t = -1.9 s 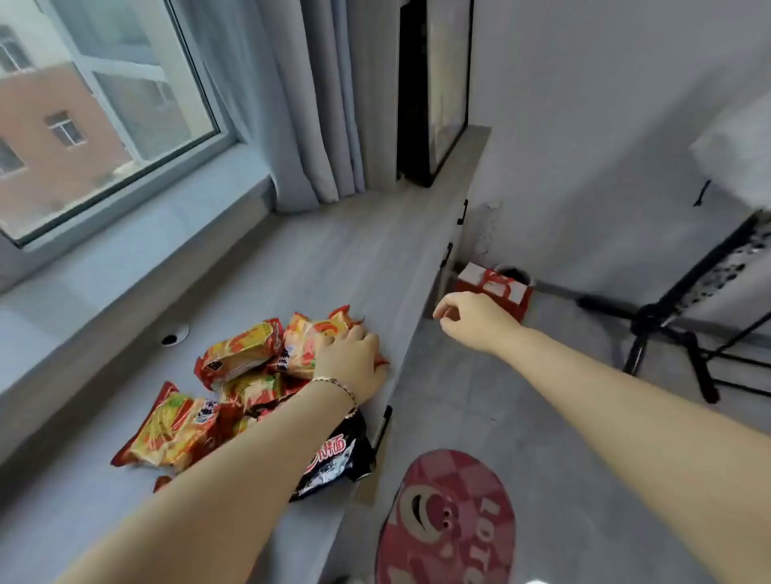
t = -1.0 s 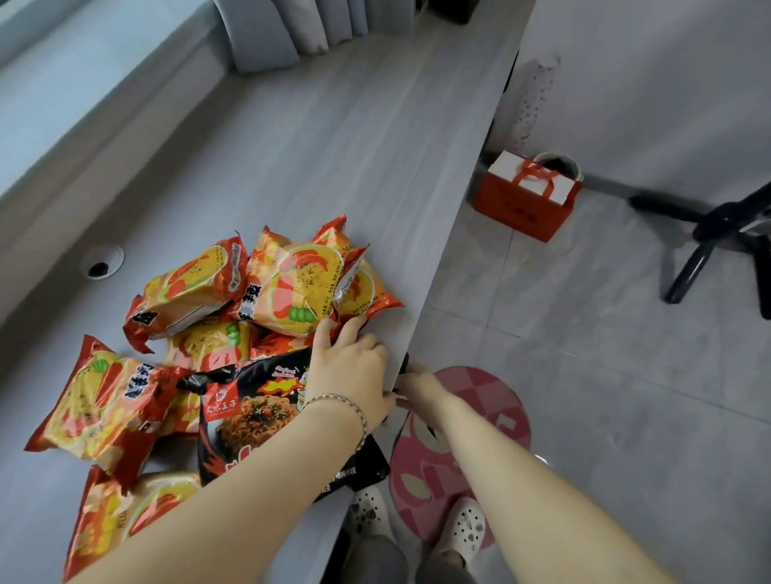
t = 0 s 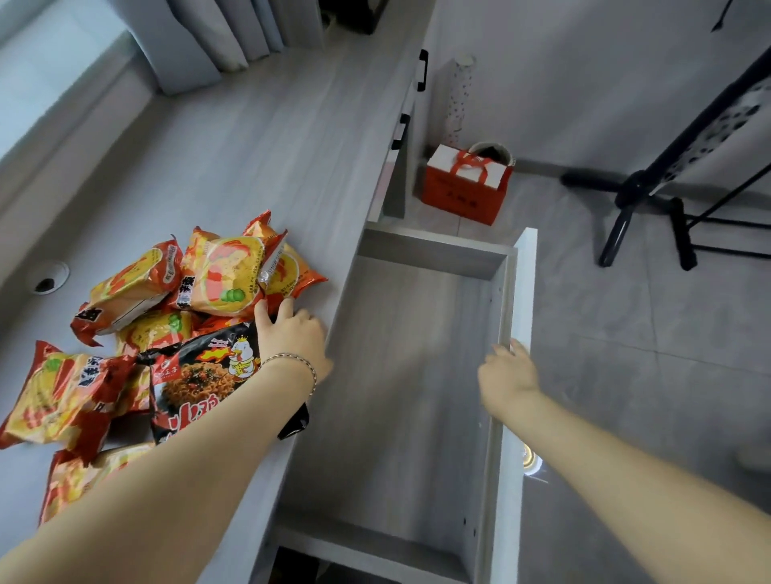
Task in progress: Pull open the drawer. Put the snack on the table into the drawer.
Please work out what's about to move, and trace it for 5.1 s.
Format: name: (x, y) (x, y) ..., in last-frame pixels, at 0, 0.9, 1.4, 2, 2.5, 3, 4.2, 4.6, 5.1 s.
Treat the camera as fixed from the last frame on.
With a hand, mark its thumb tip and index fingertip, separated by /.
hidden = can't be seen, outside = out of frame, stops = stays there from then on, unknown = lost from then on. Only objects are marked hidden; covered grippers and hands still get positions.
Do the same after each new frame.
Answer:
grey wooden drawer: (404, 403) (457, 398) stops
black noodle packet: (220, 383) (220, 383) (198, 401) (296, 350) (470, 346) (460, 335) (441, 346) stops
orange noodle packet: (66, 397) (66, 397) (48, 398) (52, 438) (378, 344) (394, 343) (366, 342) hidden hidden
orange noodle packet: (227, 272) (227, 272) (227, 272) (227, 272) (227, 272) (227, 272) (276, 243) (429, 330) (402, 350)
orange noodle packet: (287, 267) (287, 267) (287, 267) (287, 267) (287, 267) (287, 267) (334, 226) (474, 313) (469, 318)
left hand: (328, 351)/(316, 327) (258, 330)/(254, 297) (152, 360)/(145, 351) (59, 354)/(60, 341) (400, 363)/(407, 369) (383, 400)/(392, 375) (318, 266)/(235, 200) (448, 370)/(420, 290) (383, 330)/(389, 322)
right hand: (490, 389)/(484, 367) (358, 350)/(360, 344) (230, 373)/(274, 360) (344, 322)/(365, 320) (469, 349)/(481, 360) (465, 364)/(470, 362) (361, 234)/(362, 240) (497, 337)/(499, 333) (422, 327)/(413, 320)

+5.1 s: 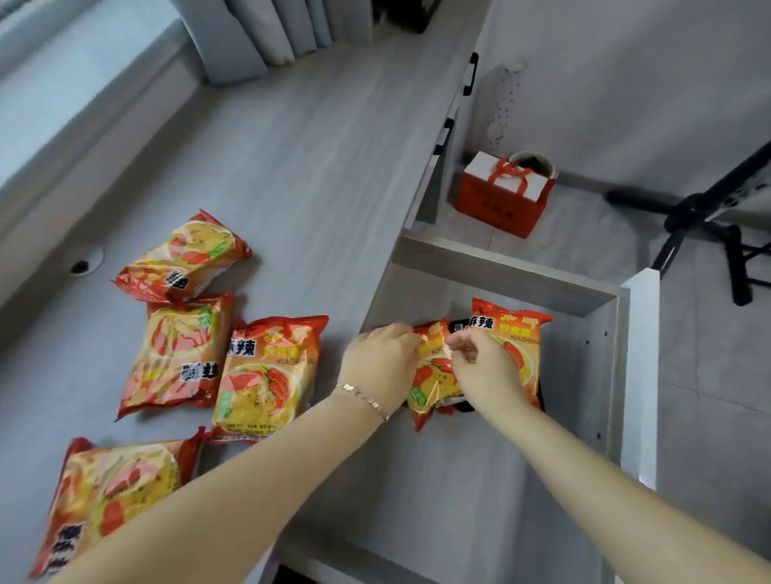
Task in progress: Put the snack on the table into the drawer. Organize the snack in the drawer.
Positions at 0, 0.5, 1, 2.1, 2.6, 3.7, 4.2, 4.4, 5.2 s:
orange noodle packet: (181, 355) (184, 346) (289, 354) (478, 459) stops
orange noodle packet: (265, 378) (263, 384) (385, 348) (539, 421) stops
orange noodle packet: (118, 500) (118, 500) (118, 500) (118, 500) (88, 524) (294, 525) (405, 516) (391, 496) (346, 500)
orange noodle packet: (183, 259) (183, 259) (183, 259) (183, 259) (183, 259) (485, 373) stops
left hand: (409, 348)/(415, 340) (227, 351)/(157, 328) (316, 367)/(259, 324) (373, 341)/(381, 332) (175, 472)/(171, 447) (344, 377)/(335, 386) (442, 405)/(431, 399) (406, 473)/(384, 443) (384, 508)/(373, 456)
right hand: (451, 348)/(441, 340) (254, 370)/(308, 355) (421, 334)/(418, 344) (438, 344)/(425, 344) (174, 330)/(165, 315) (491, 419)/(485, 419) (413, 488)/(420, 418) (405, 486)/(414, 455) (432, 453)/(423, 430)

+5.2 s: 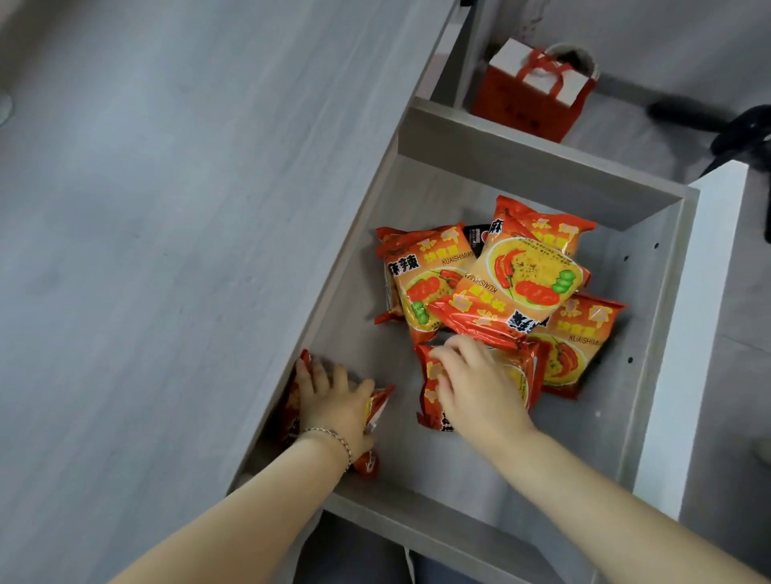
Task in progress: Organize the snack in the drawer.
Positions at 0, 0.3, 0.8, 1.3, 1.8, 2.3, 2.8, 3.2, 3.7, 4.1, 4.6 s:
orange noodle packet: (428, 275) (428, 275) (428, 275) (428, 275) (428, 275) (403, 343) (470, 428) (438, 461) (446, 459) stops
orange noodle packet: (482, 383) (474, 398) (378, 388) (352, 418) (346, 425) (342, 416) stops
orange noodle packet: (335, 415) (339, 414) (326, 444) hidden hidden hidden hidden hidden hidden hidden hidden
orange noodle packet: (512, 287) (512, 287) (512, 287) (512, 287) (512, 287) (512, 287) (512, 287) (512, 287) (501, 284) (471, 298) (504, 381)
left hand: (377, 425)/(368, 372) (375, 405)/(355, 360) (328, 408)/(286, 350) (356, 402)/(359, 347) (359, 404)/(341, 360) (366, 302)/(356, 313) (438, 427)/(433, 381) (435, 441)/(448, 397) (430, 423)/(425, 411) (438, 313)/(449, 329) (442, 347)/(449, 368)
right hand: (437, 371)/(428, 346) (458, 374)/(472, 354) (382, 339)/(381, 338) (375, 368)/(368, 361) (400, 327)/(406, 338) (428, 370)/(416, 358) (488, 384)/(493, 366) (448, 410)/(443, 410) (509, 304)/(497, 326) (476, 341)/(469, 347) (540, 340)/(540, 311)

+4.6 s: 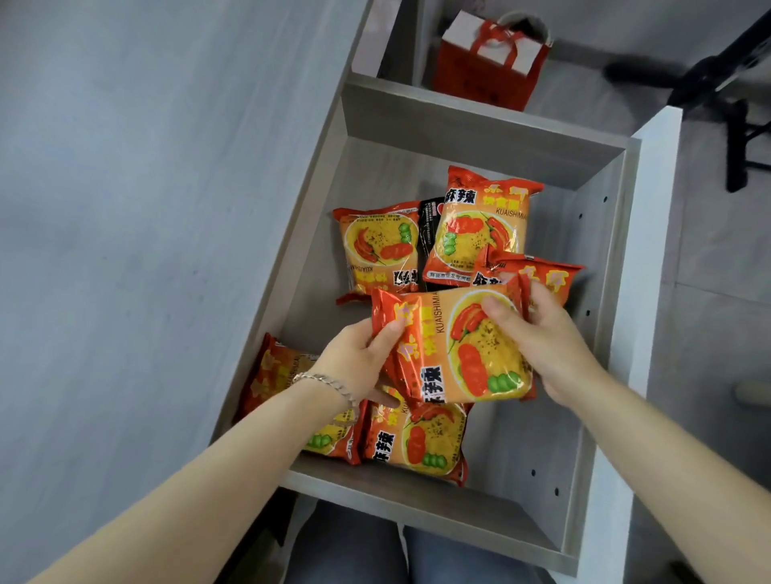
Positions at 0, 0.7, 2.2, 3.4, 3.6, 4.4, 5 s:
orange noodle packet: (379, 250) (379, 250) (379, 250) (364, 240) (384, 212) (386, 270) (329, 309)
orange noodle packet: (536, 289) (536, 289) (336, 301) (329, 318) (332, 317) (317, 317) hidden
orange noodle packet: (455, 343) (419, 437) (416, 430) stops
left hand: (400, 320)/(408, 340) (425, 429)/(427, 370) (342, 360)/(278, 309) (348, 334)/(343, 299) (364, 322)/(355, 289) (362, 257)/(340, 256) (371, 286)/(355, 260)
right hand: (488, 300)/(490, 273) (425, 415)/(453, 404) (329, 291)/(338, 258) (355, 247)/(390, 247) (375, 218)/(415, 204) (455, 268)/(427, 261) (356, 350)/(366, 323)

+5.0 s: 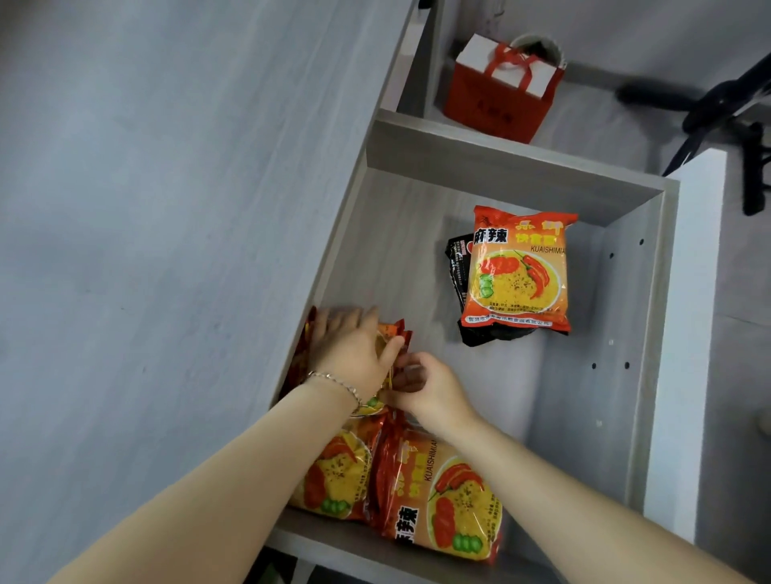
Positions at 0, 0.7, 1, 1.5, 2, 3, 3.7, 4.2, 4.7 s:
black noodle packet: (472, 291) (472, 291) (472, 291) (472, 291) (472, 291) (456, 249) (394, 275) (377, 270) (371, 265)
orange noodle packet: (518, 271) (512, 264) (489, 275) (450, 387) (448, 383) (477, 374) (456, 385) (456, 392) (475, 396)
left hand: (396, 331)/(379, 300) (395, 374)/(390, 316) (394, 372)/(384, 313) (393, 373)/(383, 312) (393, 371)/(384, 313) (452, 269)/(439, 180) (367, 261)/(356, 203) (418, 312)/(421, 253) (381, 271)/(380, 202)
right hand: (380, 400)/(390, 369) (468, 286)/(564, 249) (452, 306)/(527, 220) (442, 427)/(416, 340) (438, 385)/(426, 339) (471, 236)/(460, 214) (447, 382)/(454, 333) (453, 426)/(439, 349) (614, 312)/(642, 265)

